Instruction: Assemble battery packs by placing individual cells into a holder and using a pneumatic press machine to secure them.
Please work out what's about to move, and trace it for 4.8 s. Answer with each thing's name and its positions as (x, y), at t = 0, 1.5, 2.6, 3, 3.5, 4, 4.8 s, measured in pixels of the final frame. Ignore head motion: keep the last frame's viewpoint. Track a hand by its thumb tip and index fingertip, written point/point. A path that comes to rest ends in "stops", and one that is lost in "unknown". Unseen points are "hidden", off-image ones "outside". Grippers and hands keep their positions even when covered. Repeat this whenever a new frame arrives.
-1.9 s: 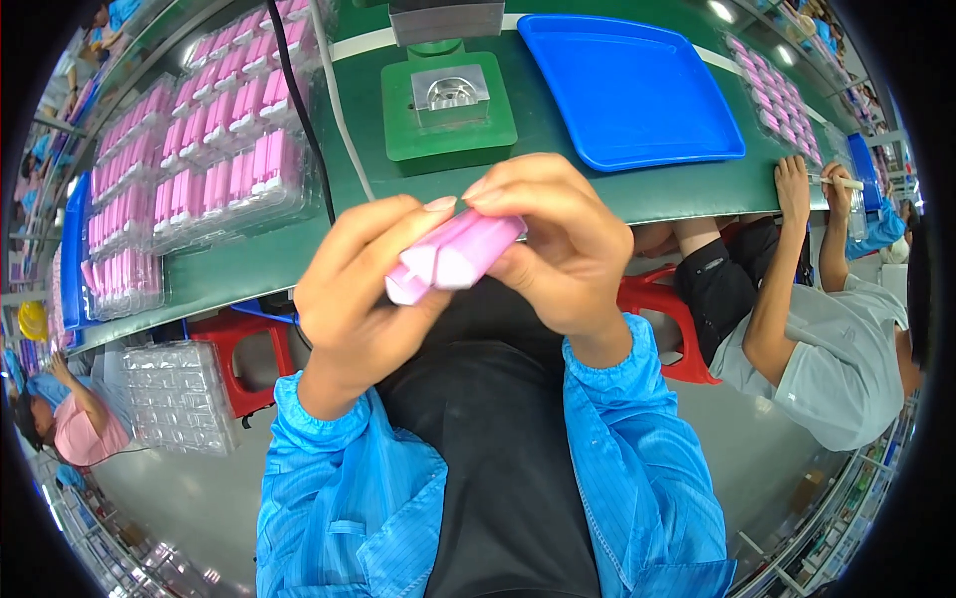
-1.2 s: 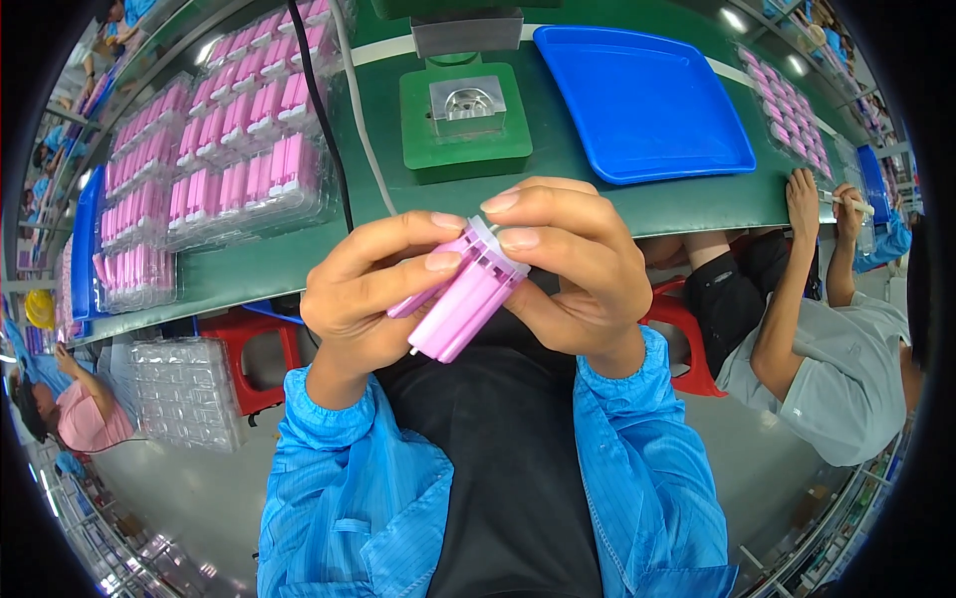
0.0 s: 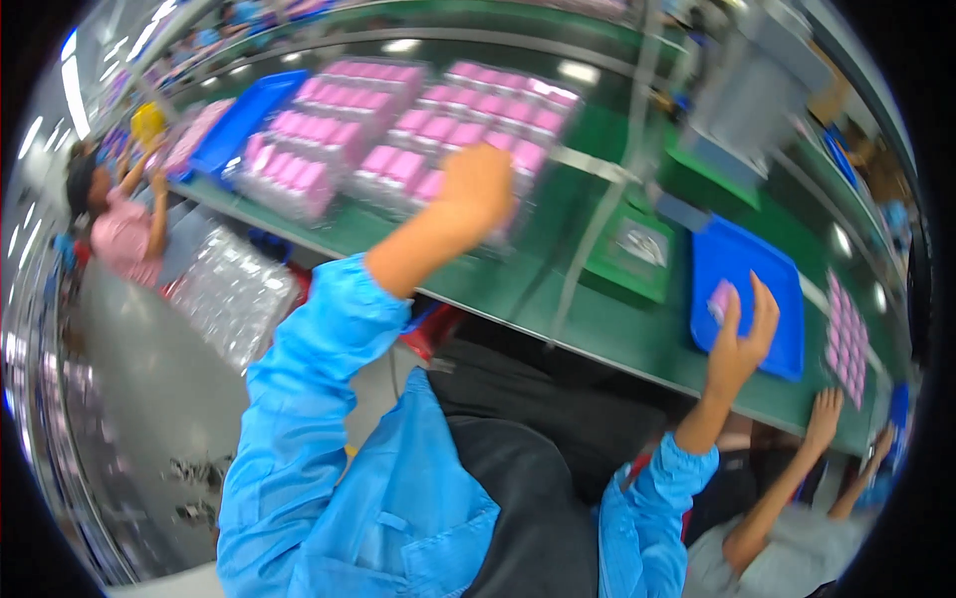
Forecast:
left hand: (508, 188)/(494, 183) (638, 249)/(642, 230) (639, 245)/(641, 225) (636, 249)/(639, 226) (638, 248)/(641, 228) (636, 248)/(640, 233) (643, 229)/(641, 214)
right hand: (738, 296)/(754, 276) (649, 249)/(653, 234) (649, 249)/(656, 237) (650, 251)/(658, 237) (650, 249)/(657, 237) (649, 252)/(655, 238) (656, 241)/(662, 225)

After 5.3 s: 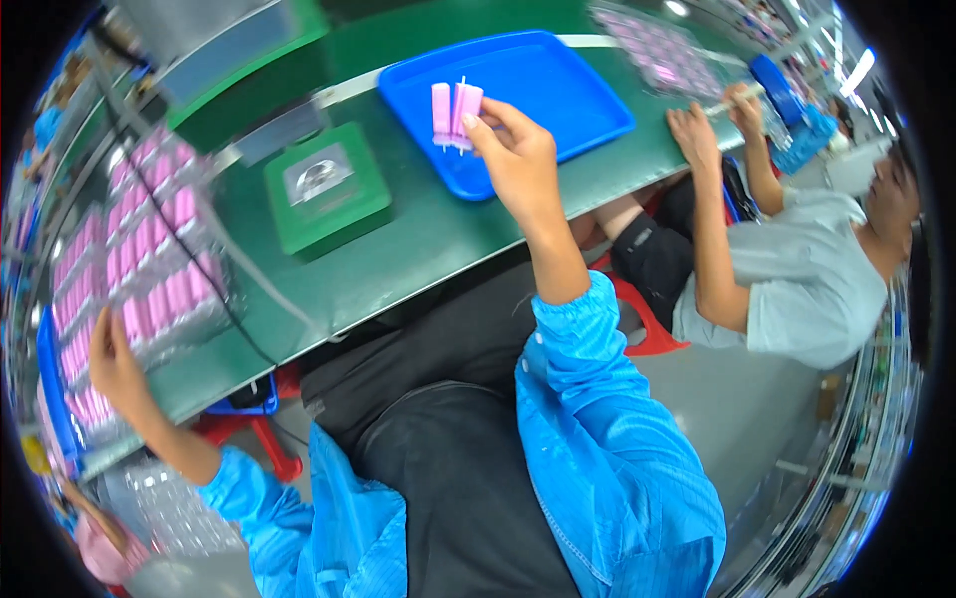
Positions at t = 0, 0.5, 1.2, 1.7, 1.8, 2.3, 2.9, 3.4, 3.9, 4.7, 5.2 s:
pink battery pack: (456, 115) (515, 106) (515, 106) (515, 106) (515, 106) (515, 106) (515, 106) (515, 106) hidden hidden hidden
pink battery pack: hidden hidden (257, 185) (311, 160) (316, 159) (311, 162) (315, 162) (316, 167) (321, 181) (414, 133) (508, 105)
left hand: (116, 319)/(107, 308) (128, 321)/(117, 324) (265, 174)/(272, 178) (327, 176)/(305, 156) (332, 180)/(307, 158) (321, 178)/(311, 158) (321, 178)/(316, 161) (320, 177)/(319, 163) (320, 179)/(317, 163) (178, 210)/(169, 208) (194, 202)/(176, 197)
right hand: (459, 120)/(463, 101) (403, 187)/(416, 143) (394, 202)/(392, 168) (331, 167)/(324, 146) (336, 168)/(328, 148) (333, 169)/(330, 149) (335, 170)/(332, 153) (336, 173)/(332, 158) (337, 173)/(331, 156) (433, 126)/(419, 125) (513, 99)/(534, 68)

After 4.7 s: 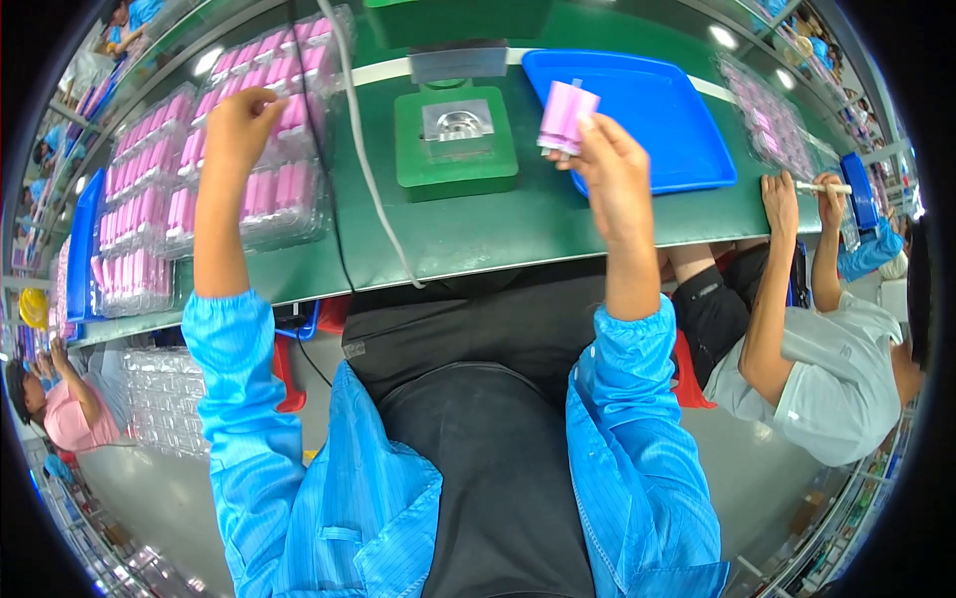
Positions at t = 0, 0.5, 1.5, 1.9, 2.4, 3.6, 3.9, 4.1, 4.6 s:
pink battery pack: (568, 118) (650, 127) (650, 127) (650, 127) (650, 127) (650, 127) hidden hidden hidden
pink battery pack: hidden hidden (467, 109) (468, 108) (468, 125) (474, 114) (575, 121) (620, 116) (620, 116)
left hand: (292, 107)/(282, 103) (311, 105)/(292, 95) (468, 131)/(462, 104) (467, 126)/(465, 105) (465, 128)/(461, 108) (417, 95)/(420, 98) (212, 156)/(209, 149) (172, 197)/(159, 194) (187, 166)/(175, 179)
right hand: (586, 119)/(569, 114) (657, 123)/(680, 103) (483, 121)/(483, 97) (482, 122)/(483, 100) (479, 124)/(482, 106) (489, 106)/(483, 97) (592, 120)/(593, 114) (653, 120)/(675, 104) (611, 121)/(631, 89)

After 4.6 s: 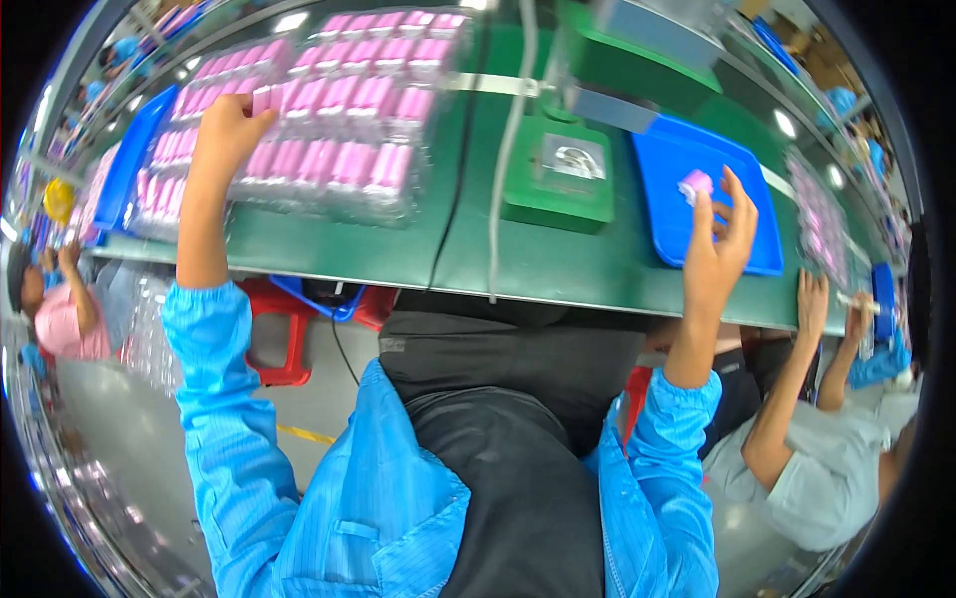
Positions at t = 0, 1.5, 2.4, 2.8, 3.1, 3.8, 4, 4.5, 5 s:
pink battery pack: hidden (601, 145) (595, 157) (597, 149) (595, 151) (713, 177) (706, 197) stops
left hand: (272, 111)/(254, 121) (577, 158)/(576, 140) (572, 161)/(573, 148) (571, 160)/(572, 143) (566, 157)/(569, 136) (361, 85)/(351, 76) (376, 91)/(353, 80) (360, 98)/(338, 88) (586, 135)/(574, 124)
right hand: (700, 193)/(723, 168) (588, 159)/(591, 143) (586, 164)/(592, 148) (586, 165)/(590, 147) (585, 160)/(591, 143) (711, 181)/(724, 173) (725, 198)/(741, 187) (662, 215)/(699, 186) (653, 206)/(680, 171)

